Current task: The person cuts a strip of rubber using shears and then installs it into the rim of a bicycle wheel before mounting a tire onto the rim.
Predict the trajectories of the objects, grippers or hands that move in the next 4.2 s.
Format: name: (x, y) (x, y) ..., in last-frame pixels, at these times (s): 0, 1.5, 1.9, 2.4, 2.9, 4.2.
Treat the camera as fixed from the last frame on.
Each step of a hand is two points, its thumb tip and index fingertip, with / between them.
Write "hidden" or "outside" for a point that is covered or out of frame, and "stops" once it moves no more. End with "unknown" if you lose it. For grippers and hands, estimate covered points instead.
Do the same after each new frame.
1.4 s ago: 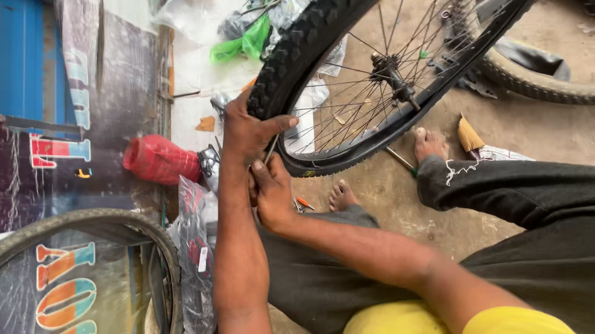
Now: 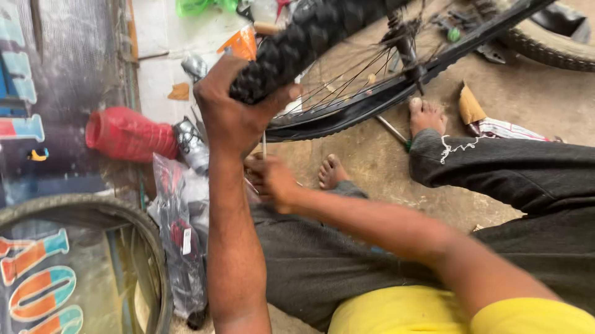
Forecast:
bicycle wheel with knobby black tire: (381, 46) (402, 47) (414, 49) (401, 58) (390, 29) (380, 19)
metal tire lever: (264, 148) (289, 146) (309, 145) (333, 145) (325, 119) (291, 194)
left hand: (304, 90)/(264, 78) (304, 88)/(274, 79) (330, 96)/(286, 66) (314, 83)/(262, 66) stops
right hand: (254, 167)/(261, 174) (282, 160)/(281, 161) (301, 170)/(299, 168) (349, 143)/(350, 143) (351, 122)/(351, 129) (296, 198)/(293, 192)

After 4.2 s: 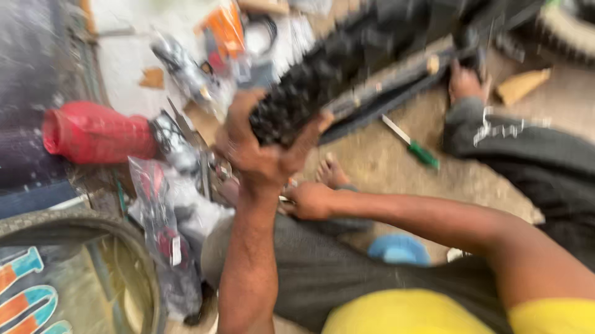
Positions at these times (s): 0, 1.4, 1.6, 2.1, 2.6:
bicycle wheel with knobby black tire: (395, 56) (396, 68) (413, 65) (406, 109) (420, 110)
metal tire lever: (284, 199) (312, 170) (323, 168) (349, 164) hidden
left hand: (325, 118)/(271, 94) (317, 123)/(284, 110) (347, 137)/(301, 117) (342, 151)/(297, 128) (350, 168)/(304, 145)
right hand: (290, 204)/(286, 197) (297, 199)/(307, 187) (280, 196)/(286, 186) (361, 170)/(361, 164) (354, 153)/(356, 154)

